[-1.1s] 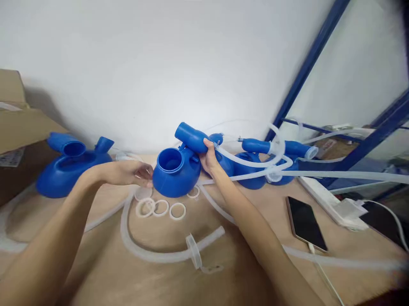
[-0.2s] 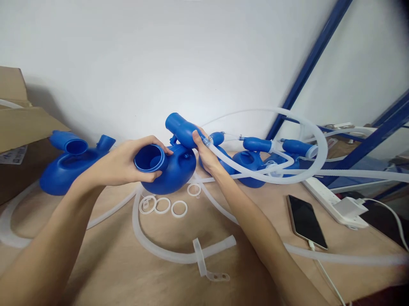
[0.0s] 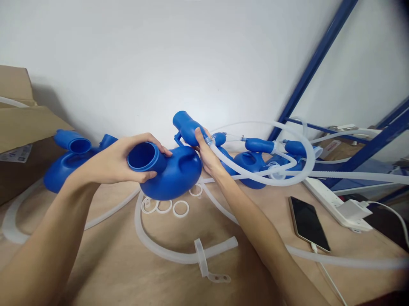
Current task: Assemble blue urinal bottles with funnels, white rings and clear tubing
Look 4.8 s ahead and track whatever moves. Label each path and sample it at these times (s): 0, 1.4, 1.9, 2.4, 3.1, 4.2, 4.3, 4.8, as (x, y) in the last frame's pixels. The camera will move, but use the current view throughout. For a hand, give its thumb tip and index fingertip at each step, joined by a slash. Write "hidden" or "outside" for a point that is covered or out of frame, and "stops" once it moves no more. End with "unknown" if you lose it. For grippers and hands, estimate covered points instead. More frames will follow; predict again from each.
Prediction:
blue urinal bottle with funnel: (171, 170) (107, 171) (86, 165) (107, 183) (113, 183) (119, 180) stops
clear tube with screw cap: (150, 244) (140, 231) (77, 253) (81, 262) (91, 263) (103, 285) (104, 287) (103, 289)
left hand: (162, 174)/(167, 154) (98, 156)/(90, 143) unknown
right hand: (197, 127)/(190, 124) (140, 137)/(145, 136) (109, 112)/(118, 115) (118, 139)/(119, 142) (119, 151)/(116, 151) (130, 148)/(129, 147) (130, 148)/(130, 147) (128, 150)/(129, 144)

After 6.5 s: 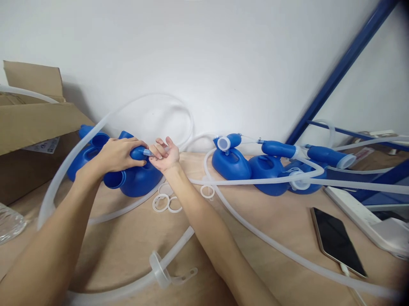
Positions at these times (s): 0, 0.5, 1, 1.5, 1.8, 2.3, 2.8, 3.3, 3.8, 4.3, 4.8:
clear tube with screw cap: (121, 291) (123, 286) (126, 275) (128, 277) (131, 275) (134, 275) (136, 276) (137, 275) (138, 274) (138, 274) (139, 266)
right hand: (166, 137)/(163, 144) (162, 128)/(153, 127) (141, 155)/(142, 148) (148, 161)/(142, 141) (149, 157)/(142, 146) (146, 158)/(154, 152) (147, 158)/(157, 154) (148, 157)/(159, 155) (148, 158)/(161, 157) (149, 158)/(164, 158) (160, 166)/(170, 160)

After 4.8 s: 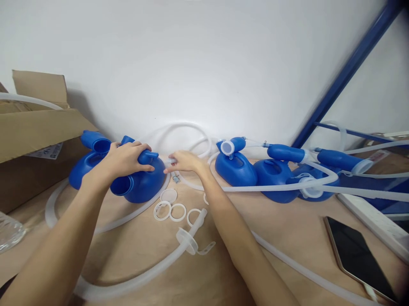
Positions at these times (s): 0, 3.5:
blue urinal bottle with funnel: (144, 181) (130, 173)
clear tube with screw cap: (137, 281) (40, 266)
right hand: (161, 171)/(171, 165) (147, 184)/(141, 177)

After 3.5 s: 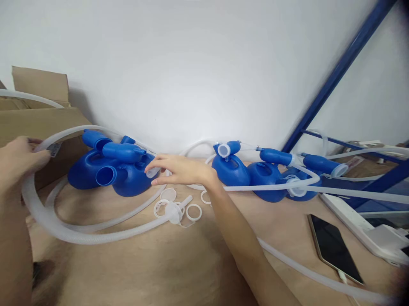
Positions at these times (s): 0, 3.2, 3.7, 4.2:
clear tube with screw cap: (83, 239) hidden (95, 223) (95, 223)
long clear corrugated tube: (252, 188) (222, 176) (227, 187) (235, 197)
right hand: (152, 182)/(145, 175) (230, 180)/(224, 180) (236, 193)/(227, 186) (232, 166)/(234, 156)

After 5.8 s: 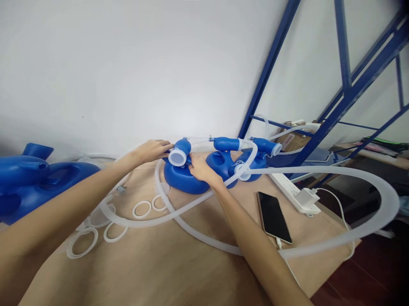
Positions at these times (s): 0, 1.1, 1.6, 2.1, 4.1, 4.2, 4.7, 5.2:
blue urinal bottle with funnel: (185, 176) (185, 178) (184, 180) (183, 180) (188, 185) stops
translucent round lid: (177, 157) (178, 160) (176, 165) (175, 166) hidden (166, 194) (167, 198) (168, 197)
white plastic ring: (177, 157) (178, 160) (176, 165) (175, 166) stops
left hand: (170, 153)/(172, 148) (168, 145)/(162, 150) (161, 146)/(147, 158) (156, 187)/(151, 183) unknown
right hand: (191, 165)/(186, 160) (182, 170)/(183, 156) (176, 176)/(182, 159) (175, 179)/(185, 148) (179, 175)/(176, 142) (179, 174)/(176, 142) (181, 172)/(176, 143) (179, 167)/(178, 142)

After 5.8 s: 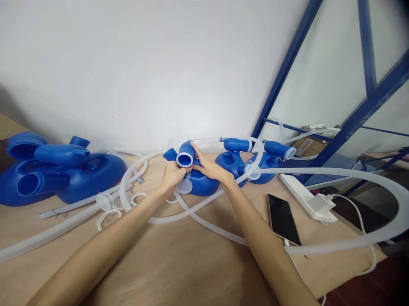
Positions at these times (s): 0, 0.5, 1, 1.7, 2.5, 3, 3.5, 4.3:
blue urinal bottle with funnel: (201, 180) (195, 178) (196, 181) (194, 180) stops
translucent round lid: (185, 185) (164, 186) (158, 207) stops
white plastic ring: (184, 160) (185, 159) (184, 158) (169, 196) stops
left hand: (193, 168)/(189, 170) (175, 173)/(168, 169) (188, 164)/(184, 170) (180, 172)/(176, 158) (179, 168)/(178, 153) stops
right hand: (191, 166)/(190, 141) (189, 165)/(191, 141) (188, 165)/(190, 143) (184, 169)/(190, 142) (200, 145)/(199, 147) (199, 143)/(199, 146) (195, 149)/(195, 143) (190, 148)/(193, 142)

